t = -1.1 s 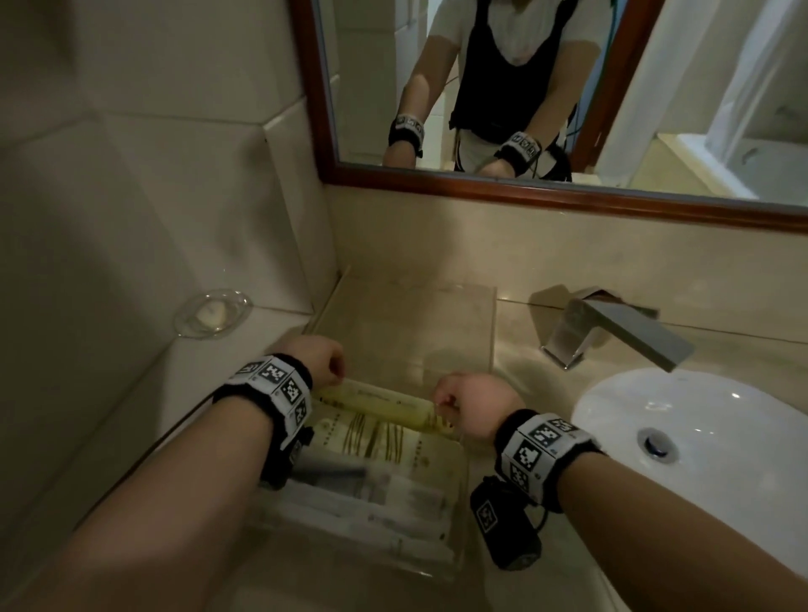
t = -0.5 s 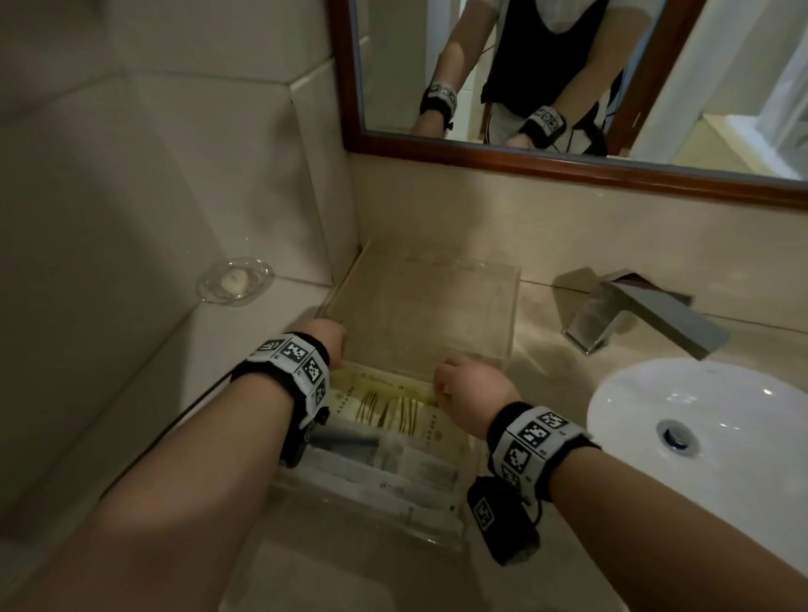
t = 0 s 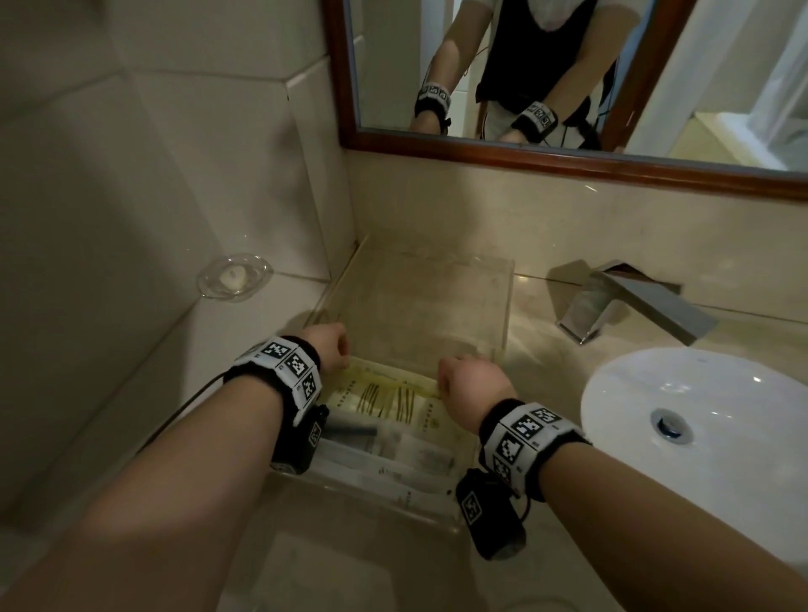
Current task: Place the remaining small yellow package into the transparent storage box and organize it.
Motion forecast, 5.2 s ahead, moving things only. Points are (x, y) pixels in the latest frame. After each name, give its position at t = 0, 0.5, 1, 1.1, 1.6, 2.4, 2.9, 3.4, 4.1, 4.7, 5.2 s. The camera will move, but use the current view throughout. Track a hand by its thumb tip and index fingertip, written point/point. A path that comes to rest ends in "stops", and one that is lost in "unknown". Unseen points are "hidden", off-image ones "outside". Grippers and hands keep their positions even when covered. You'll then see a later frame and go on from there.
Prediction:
yellow sachet with gold stripes: (359, 395) (359, 395) (359, 395) (359, 395) (359, 395) (334, 372) (366, 395) (346, 392) (343, 396) (343, 395) (340, 404)
left hand: (347, 358)/(343, 350) (342, 371)/(339, 352) (344, 352)/(349, 351) (343, 352)/(349, 353) (386, 360)/(383, 353) (395, 405)/(378, 400) (344, 376)/(353, 354) (343, 392)/(338, 381) (323, 395)/(337, 367) (332, 390)/(332, 366) (341, 416)/(348, 404)
right hand: (451, 381)/(442, 375) (456, 389)/(435, 373) (450, 386)/(441, 368) (459, 384)/(449, 372) (447, 396)/(447, 382) (458, 418)/(450, 397) (428, 390)/(419, 383) (391, 404)/(375, 385) (379, 399)/(374, 378) (383, 397)/(371, 400) (404, 425)/(404, 415)

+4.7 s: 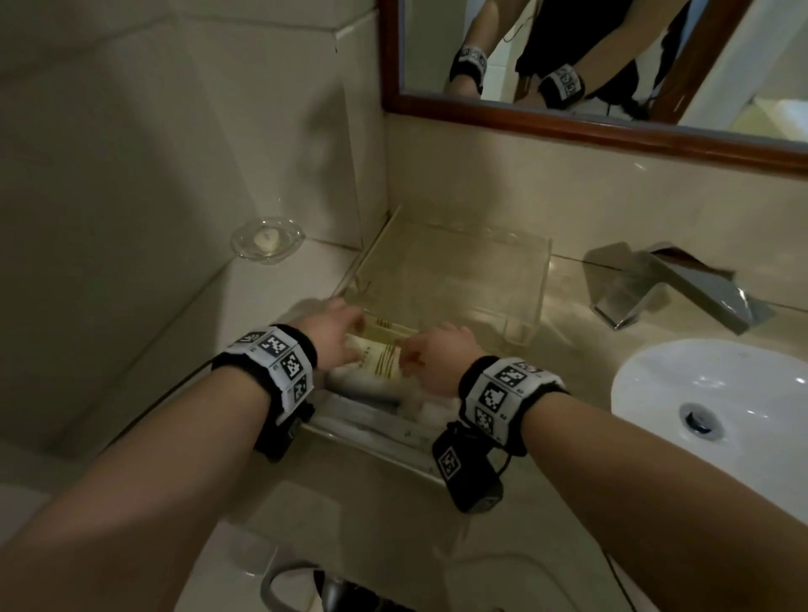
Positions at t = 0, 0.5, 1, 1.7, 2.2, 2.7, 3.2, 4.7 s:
long narrow yellow package: (394, 331) (394, 331) (394, 331) (394, 331) (394, 331) (394, 331) (434, 345) (434, 352)
frosted packet with dark item: (379, 391) (401, 401) (366, 409) (398, 407) stops
long white toiletry packet: (376, 429) (376, 429) (363, 438) (358, 425) (370, 433) (381, 433) (403, 449) (403, 449)
left hand: (360, 353)/(360, 331) (368, 379)/(375, 369) (292, 392)/(307, 384) (297, 401)/(308, 385) (295, 393)/(308, 388) (309, 398)/(322, 394) (388, 327)/(401, 310) (374, 345)/(377, 332)
right hand: (411, 363)/(398, 366) (430, 393)/(430, 383) (390, 441)/(392, 434) (391, 425)/(385, 423) (442, 443)/(449, 441) (450, 453)/(466, 443) (485, 355)/(468, 335) (489, 361)/(483, 362)

